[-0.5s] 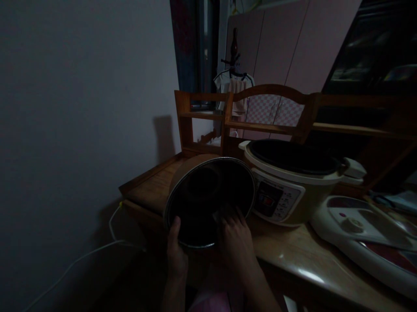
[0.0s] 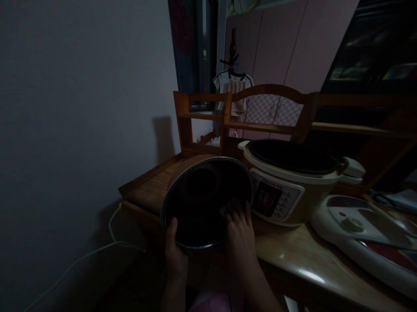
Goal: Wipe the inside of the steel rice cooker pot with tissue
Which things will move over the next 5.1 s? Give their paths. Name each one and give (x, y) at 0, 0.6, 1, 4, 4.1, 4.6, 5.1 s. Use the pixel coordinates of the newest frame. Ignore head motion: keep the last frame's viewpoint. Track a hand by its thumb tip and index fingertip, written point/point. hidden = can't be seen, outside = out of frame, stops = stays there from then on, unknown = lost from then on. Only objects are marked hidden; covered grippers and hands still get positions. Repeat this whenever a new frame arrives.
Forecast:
dark metal rice cooker inner pot: (206, 202) (210, 203) (206, 203) (206, 203) (207, 204) (197, 198) (190, 192)
white folded tissue: (226, 211) (236, 197) (238, 181) (185, 184) (183, 187) (175, 199) (210, 179)
right hand: (227, 220)/(223, 207) (241, 213)/(232, 200) (245, 201)/(232, 187) (187, 189)/(177, 181) unknown

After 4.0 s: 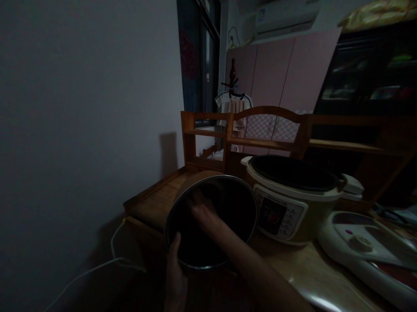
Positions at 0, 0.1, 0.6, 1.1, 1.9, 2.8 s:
dark metal rice cooker inner pot: (210, 219) (212, 220) (202, 214) (195, 207) (205, 212) (202, 208)
white folded tissue: (191, 199) (189, 202) (180, 214) (214, 194) (185, 191) hidden
left hand: (176, 240)/(179, 231) (176, 240)/(180, 231) (173, 234)/(176, 226) (178, 242)/(182, 235) (178, 245)/(182, 240) (180, 241)/(184, 235)

